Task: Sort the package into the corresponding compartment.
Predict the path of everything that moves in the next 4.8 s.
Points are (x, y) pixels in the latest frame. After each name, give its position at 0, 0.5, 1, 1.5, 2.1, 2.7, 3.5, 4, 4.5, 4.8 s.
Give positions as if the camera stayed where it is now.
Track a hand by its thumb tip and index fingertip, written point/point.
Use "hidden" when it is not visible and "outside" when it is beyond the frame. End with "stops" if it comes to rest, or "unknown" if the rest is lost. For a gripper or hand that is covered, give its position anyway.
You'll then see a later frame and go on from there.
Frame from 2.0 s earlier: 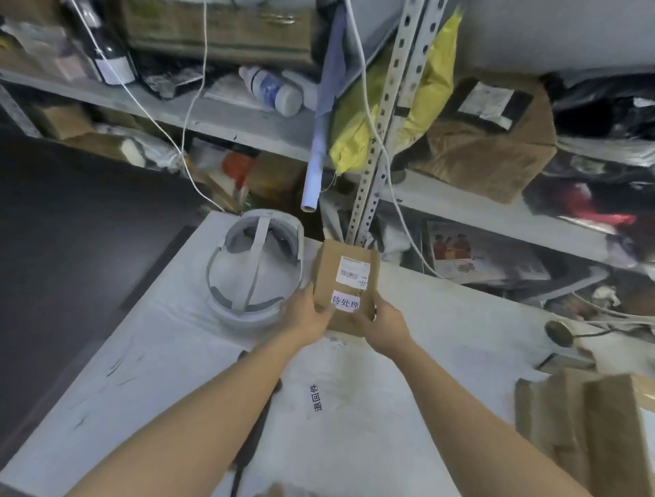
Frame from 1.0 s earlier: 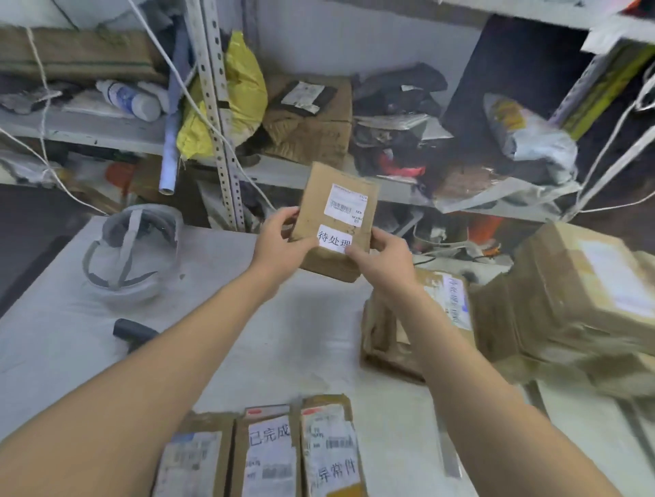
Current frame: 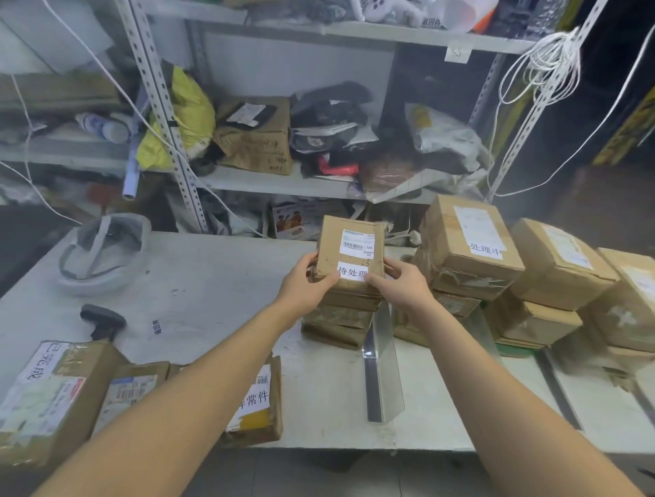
small cardboard box labeled 已完成: (207, 410) (207, 410) (207, 410) (207, 410) (207, 410) (204, 392) (207, 382) (252, 360) (451, 402) (615, 461)
yellow-taped box labeled 异常件: (256, 403) (256, 403) (256, 403) (256, 403) (256, 403) (253, 388) (263, 387) (321, 382) (559, 462) outside
left hand: (338, 272)/(322, 252) (329, 272)/(314, 248) (299, 315)/(279, 268) (206, 388)/(183, 335) (194, 425)/(159, 382) (219, 434)/(164, 389) (221, 430)/(175, 383) (263, 424)/(221, 361) outside/(436, 403) outside/(615, 460)
right hand: (365, 275)/(372, 257) (366, 278)/(378, 259) (357, 336)/(365, 297) (302, 403)/(304, 356) (227, 434)/(249, 379) (218, 440)/(252, 404) (245, 423)/(273, 394) (300, 413)/(343, 379) (554, 489)/(604, 461) outside

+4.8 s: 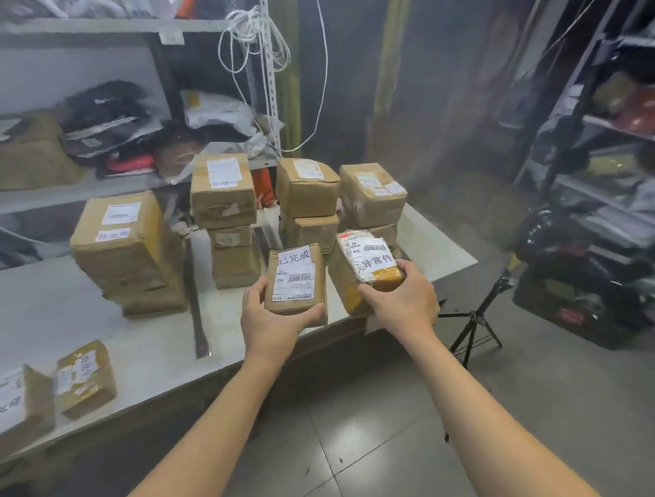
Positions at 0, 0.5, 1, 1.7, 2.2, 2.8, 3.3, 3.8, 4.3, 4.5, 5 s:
small cardboard box labeled 已完成: (296, 281) (343, 264) (335, 274) (334, 281) stops
yellow-taped box labeled 异常件: (365, 266) (414, 251) (400, 265) (387, 258) (398, 259) stops
left hand: (323, 308)/(274, 275) (369, 275)/(329, 259) (364, 281)/(328, 271) (349, 265)/(311, 259) (234, 296)/(192, 287) outside outside outside outside outside outside
right hand: (358, 280)/(391, 258) (413, 250)/(433, 237) (404, 263)/(416, 251) (388, 246)/(392, 229) (302, 254)/(288, 227) (131, 340)/(115, 307) outside outside outside outside outside

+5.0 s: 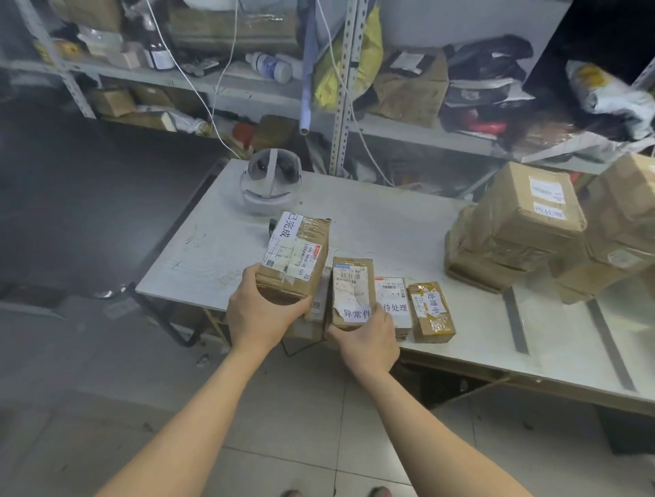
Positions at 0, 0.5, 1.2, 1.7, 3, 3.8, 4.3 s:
large taped box labeled 已完成: (295, 256) (341, 231) (650, 263) outside outside outside outside
long cardboard box labeled 异常件: (352, 293) (407, 268) outside outside outside outside outside
left hand: (313, 295)/(274, 266) (363, 270)/(319, 236) outside outside outside outside outside
right hand: (326, 323)/(376, 303) (398, 296)/(440, 276) outside outside outside outside outside

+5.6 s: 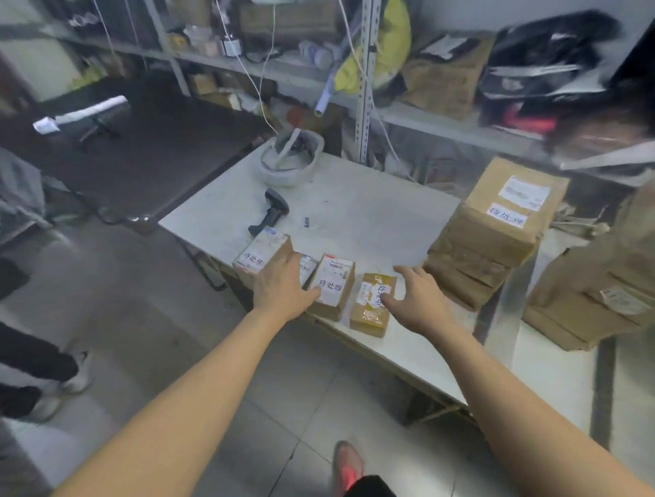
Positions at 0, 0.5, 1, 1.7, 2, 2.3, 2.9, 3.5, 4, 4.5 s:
small box with red-marked 待处理 label: (332, 284) (332, 284) (339, 277) (410, 263) (445, 286) (446, 306) (442, 315) (445, 313) stops
small yellow-taped box labeled 处理中: (372, 302) (372, 302) (375, 297) (472, 290) (537, 321) (595, 363) (553, 382) (553, 381) (544, 383) (544, 383)
left hand: (320, 283)/(300, 260) (342, 296)/(310, 271) (342, 295)/(317, 268) (416, 290)/(390, 249) (461, 323)/(431, 271) (473, 346)/(443, 306) (471, 344)/(441, 311) (470, 336)/(431, 297) (406, 317)/(380, 273) (263, 289)/(246, 252)
right hand: (382, 291)/(396, 264) (356, 301)/(377, 292) (343, 298)/(375, 302) (429, 303)/(471, 298) (499, 342)/(544, 334) (572, 387)/(611, 377) (539, 387)/(567, 393) (554, 382)/(592, 387) (489, 350)/(507, 328) (362, 306)/(379, 275)

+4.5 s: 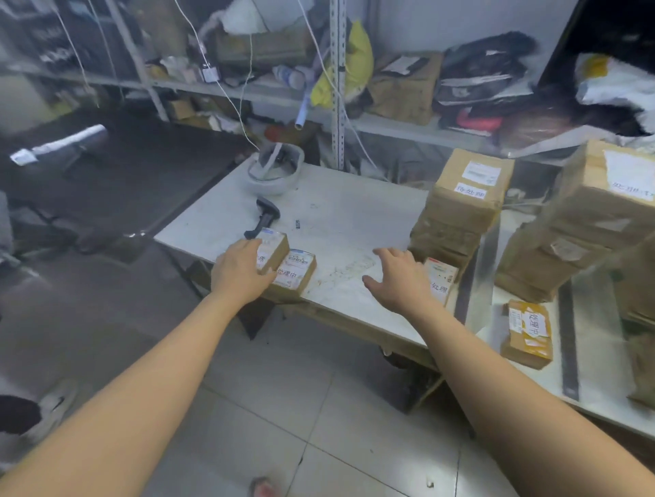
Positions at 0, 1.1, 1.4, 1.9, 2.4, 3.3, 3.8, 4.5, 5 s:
small box with blue-marked 待处理 label: (269, 249) (269, 249) (264, 248) (262, 245) (270, 235) (402, 263) (438, 261) stops
small box with blue-marked 处理中 label: (293, 273) (293, 273) (293, 269) (299, 271) (301, 272) (493, 321) (556, 327) (540, 319) (535, 319)
left hand: (278, 269)/(258, 240) (267, 262)/(252, 245) (263, 258)/(251, 247) (249, 255)/(242, 240) (255, 242)/(249, 226) (405, 283)/(380, 256) (453, 278)/(421, 258) (465, 283)/(432, 258) (461, 280)/(422, 248)
right hand: (364, 273)/(375, 247) (283, 262)/(305, 249) (273, 260)/(303, 251) (269, 271)/(297, 273) (272, 266)/(296, 274) (462, 320)/(497, 339) (538, 324)/(565, 341) (527, 317)/(560, 328) (521, 321)/(559, 328)

